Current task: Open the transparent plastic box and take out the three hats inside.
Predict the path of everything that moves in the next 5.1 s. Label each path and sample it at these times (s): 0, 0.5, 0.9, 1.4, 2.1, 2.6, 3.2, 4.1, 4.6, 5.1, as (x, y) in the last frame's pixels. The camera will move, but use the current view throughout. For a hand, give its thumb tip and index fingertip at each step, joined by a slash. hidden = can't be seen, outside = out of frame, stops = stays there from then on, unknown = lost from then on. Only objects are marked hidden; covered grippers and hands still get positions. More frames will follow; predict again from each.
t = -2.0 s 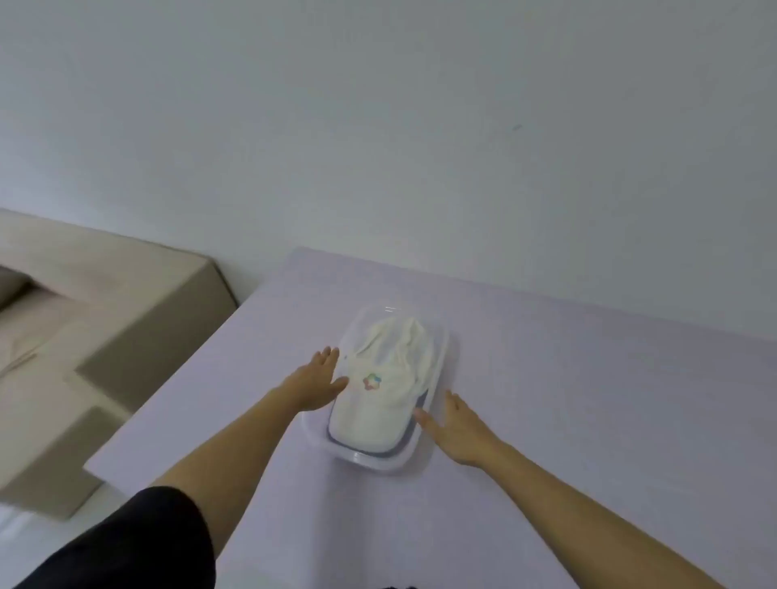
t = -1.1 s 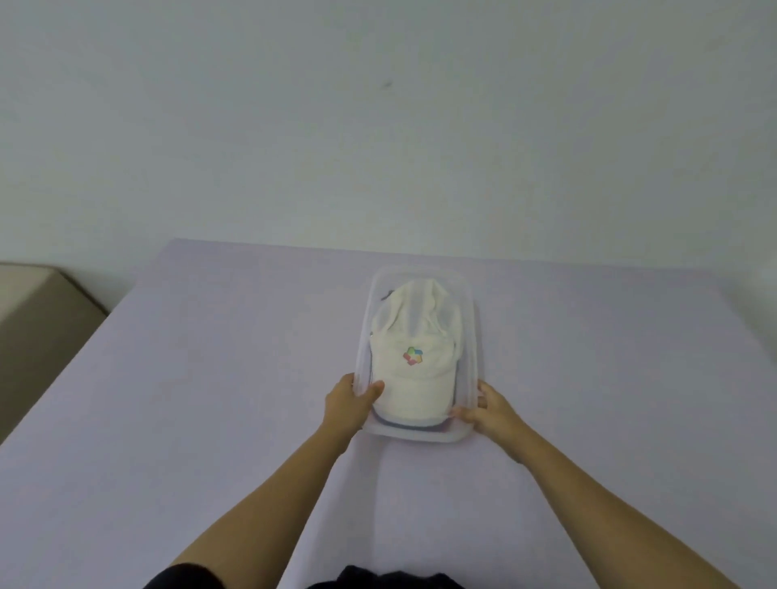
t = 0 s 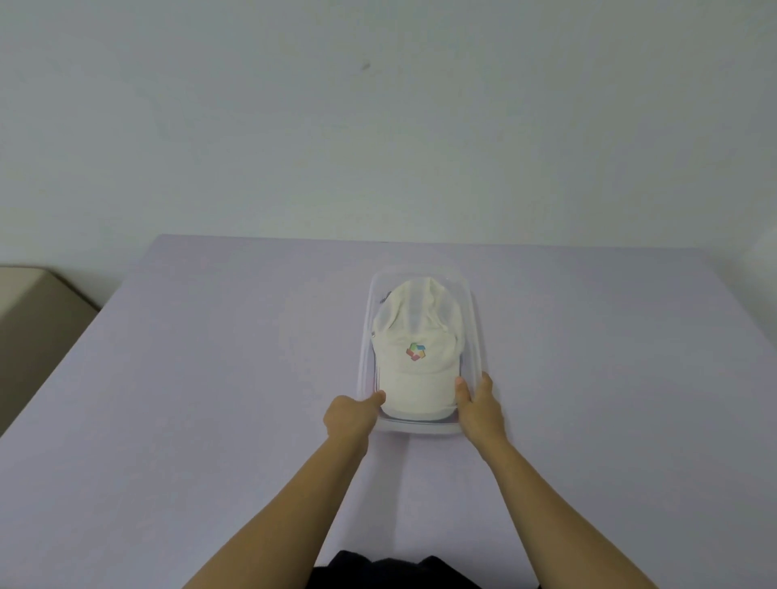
transparent plastic lid: (421, 351) (423, 347) (420, 337) (293, 328) (316, 361) (311, 357) stops
white cap with colorful logo: (418, 350) (418, 350) (418, 350) (418, 350) (418, 350) (412, 351) (411, 345) (522, 319) (516, 305) (516, 305)
left hand: (379, 390)/(361, 409) (384, 385)/(365, 404) (373, 374)/(356, 363) (231, 372)/(230, 367) (270, 403)/(253, 402) (372, 359)/(351, 340) stops
right hand: (461, 377)/(484, 370) (464, 376)/(482, 372) (493, 360)/(488, 368) (469, 410)/(480, 370) (469, 414)/(479, 367) (433, 415)/(409, 352) (440, 402)/(406, 344) (560, 365)/(535, 324) (475, 348)/(453, 310) (434, 408)/(398, 346)

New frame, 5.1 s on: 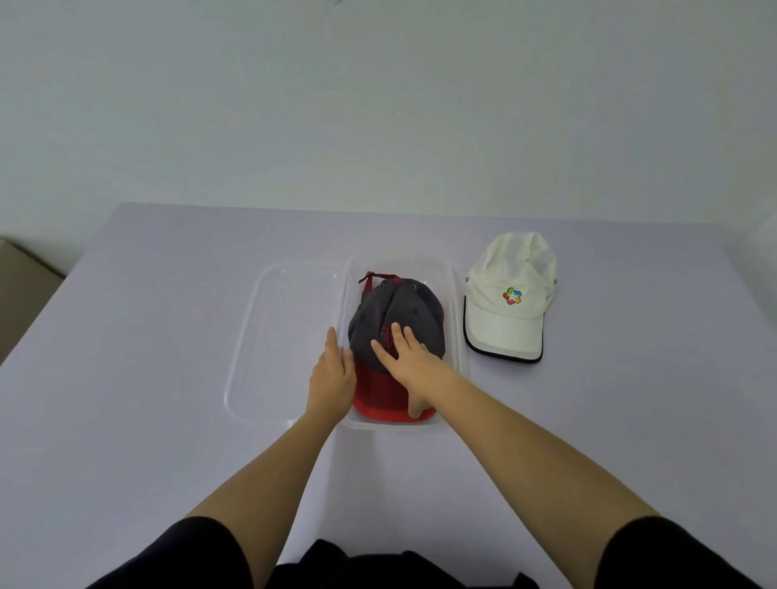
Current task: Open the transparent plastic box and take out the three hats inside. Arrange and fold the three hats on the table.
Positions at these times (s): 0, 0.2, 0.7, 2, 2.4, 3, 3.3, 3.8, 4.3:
gray cap with maroon brim: (396, 344) (397, 331) (513, 290) (527, 387) (527, 387) (527, 387) (527, 387) (527, 387) (537, 385)
red cap with black patch: hidden (398, 395) (398, 395) (388, 333) (381, 306) (611, 287) (715, 343) (654, 325) (638, 325)
left hand: (346, 350)/(329, 328) (346, 348)/(331, 327) (345, 348)/(330, 330) (346, 347)/(327, 328) (335, 325)/(319, 313) (521, 268)/(545, 285) (633, 347)/(617, 333) (580, 372)/(560, 337) (568, 379)/(526, 344)
right hand: (416, 401)/(379, 334) (402, 368)/(381, 323) (550, 359)/(540, 314) (411, 389)/(390, 336) (418, 351)/(397, 318) (612, 355)/(654, 317) (690, 409)/(727, 370) (677, 392)/(677, 343) (579, 456)/(587, 401)

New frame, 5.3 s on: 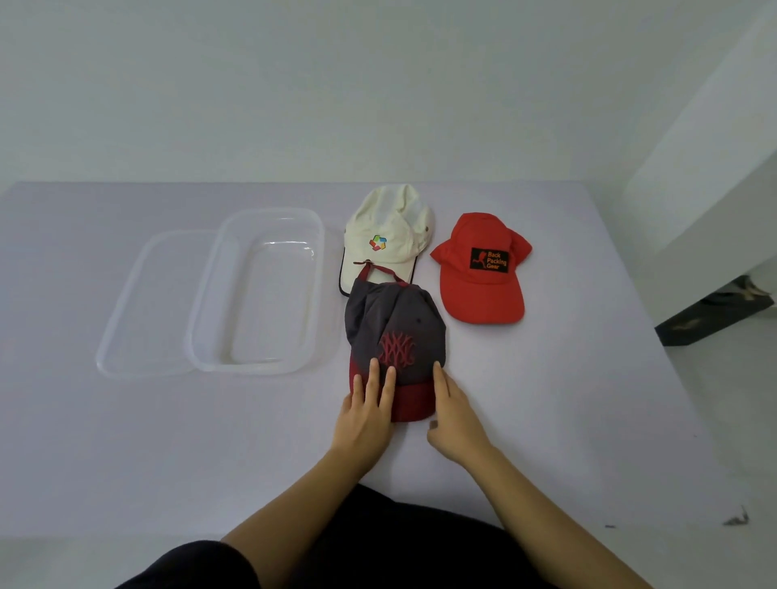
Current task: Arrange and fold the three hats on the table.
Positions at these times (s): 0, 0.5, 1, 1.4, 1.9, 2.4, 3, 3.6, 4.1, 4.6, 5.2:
gray cap with maroon brim: (396, 346) (399, 338) (387, 289) (394, 298) (402, 307) (399, 307) (406, 301) (403, 305) (400, 318) (373, 331) (391, 374)
left hand: (386, 431)/(383, 377) (388, 419)/(394, 363) (377, 358)/(363, 303) (338, 350)/(332, 302) (357, 352)/(346, 302) (373, 356)/(366, 307) (369, 356)/(365, 294) (372, 375)/(365, 314) (348, 250)/(355, 235) (361, 254)/(372, 268) (381, 306)/(376, 319)
right hand: (431, 420)/(439, 361) (437, 388)/(453, 344) (404, 330)/(430, 284) (431, 362)/(449, 303) (436, 368)/(447, 302) (421, 368)/(444, 309) (448, 355)/(460, 301) (438, 360)/(447, 295) (442, 365)/(438, 308) (460, 354)/(451, 297) (411, 312)/(412, 329)

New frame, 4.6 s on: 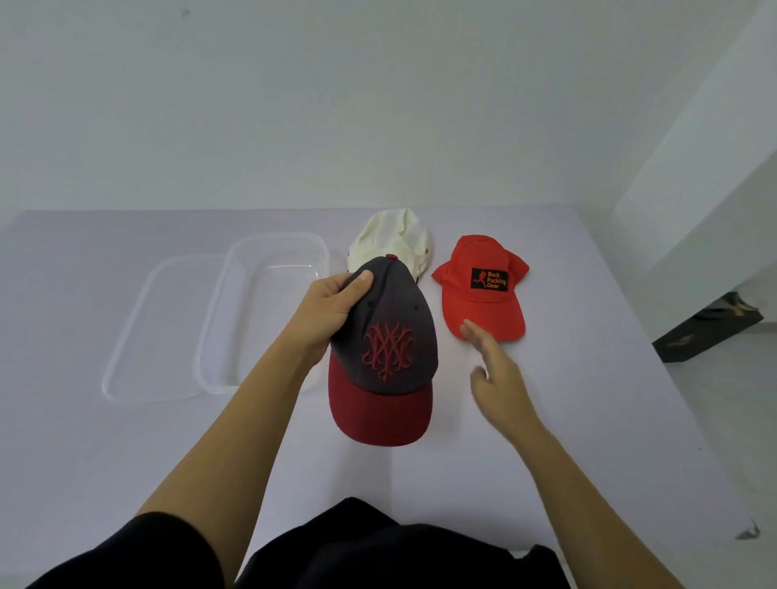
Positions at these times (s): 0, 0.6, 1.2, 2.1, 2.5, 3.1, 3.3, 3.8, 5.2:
gray cap with maroon brim: (384, 350) (400, 393) (395, 393) (389, 378) stops
red cap with black patch: (482, 287) (482, 287) (482, 287) (491, 279) (492, 279) (503, 294) (506, 285) (519, 284) (517, 316)
left hand: (372, 275)/(382, 288) (389, 325)/(384, 338) (376, 352)/(366, 346) (459, 333)/(459, 297) (467, 336)/(465, 298) (488, 345)/(477, 308) (480, 330)/(468, 296) (504, 326)/(499, 312) (515, 243)/(484, 279)
right hand: (468, 370)/(458, 315) (419, 331)/(420, 347) (417, 356)/(435, 370) (503, 352)/(515, 314) (508, 348)/(511, 316) (531, 337)/(528, 308) (537, 328)/(533, 299) (533, 325)/(531, 294) (563, 351)/(562, 291)

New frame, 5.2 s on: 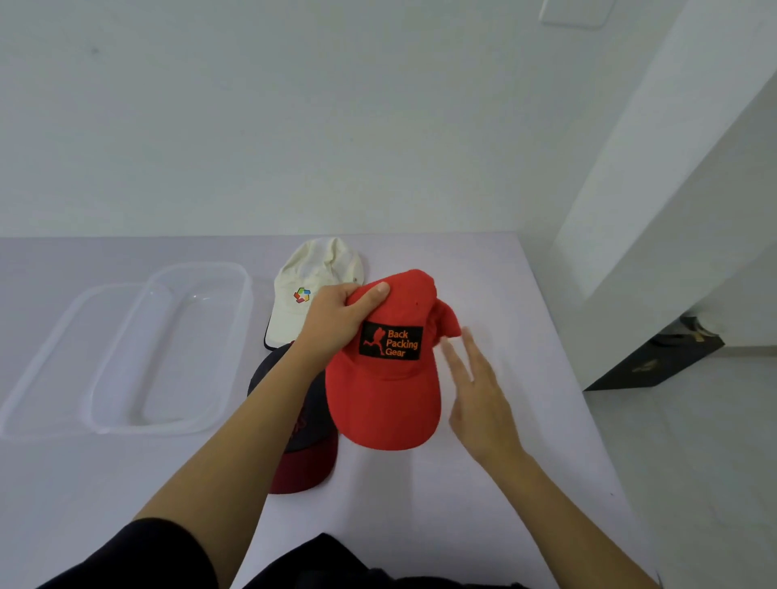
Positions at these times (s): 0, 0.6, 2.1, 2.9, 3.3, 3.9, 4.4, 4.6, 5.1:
white cap with colorful logo: (311, 288) (311, 288) (318, 292) (317, 292) (317, 276) (312, 230) (310, 230) (305, 227) (289, 236)
red cap with black patch: (388, 358) (427, 380) (389, 431) stops
left hand: (387, 283)/(363, 318) (419, 310)/(426, 310) (298, 297)/(308, 305) (277, 339)/(287, 296) (280, 330)/(279, 301) (274, 301)/(274, 258) (256, 266)/(255, 231) (242, 267)/(258, 237) (222, 283)/(235, 255)
right hand: (457, 391)/(447, 331) (451, 312)/(423, 320) (351, 315)/(344, 307) (306, 346)/(304, 297) (311, 317)/(315, 273) (320, 260)/(322, 230) (326, 264)/(319, 221) (306, 266)/(305, 214) (286, 278)/(284, 223)

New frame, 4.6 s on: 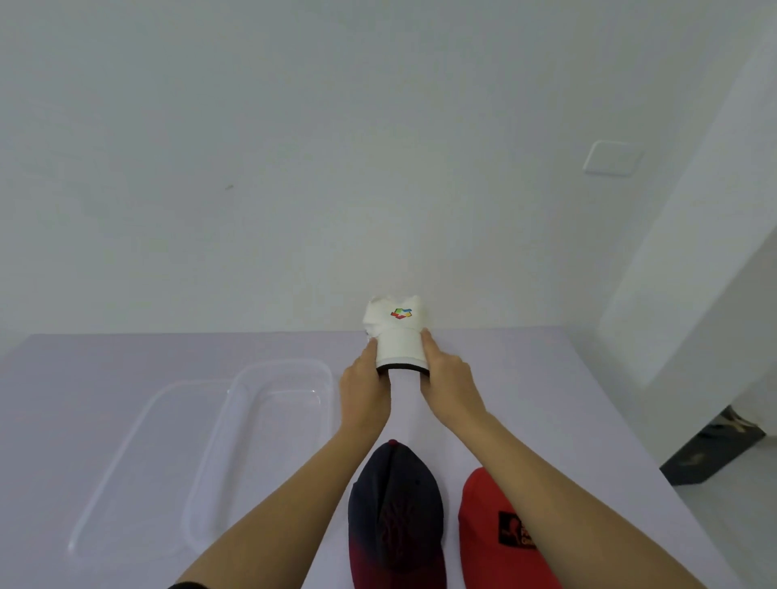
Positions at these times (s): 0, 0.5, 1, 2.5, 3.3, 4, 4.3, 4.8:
white cap with colorful logo: (399, 328) (387, 337) (395, 352) (398, 338) (400, 391) (399, 409) (405, 406) (390, 392)
left hand: (372, 369)/(381, 341) (353, 384)/(362, 357) (374, 401)/(373, 354) (368, 392)/(374, 349) (383, 330)/(389, 359) (391, 329)/(396, 353) (385, 350)/(403, 369) (362, 339)/(360, 357)
right hand: (429, 367)/(426, 321) (415, 379)/(414, 329) (424, 391)/(426, 343) (419, 382)/(431, 335) (429, 430)/(424, 374) (429, 362)/(397, 379) (429, 360)/(417, 373) (430, 392)/(396, 397)

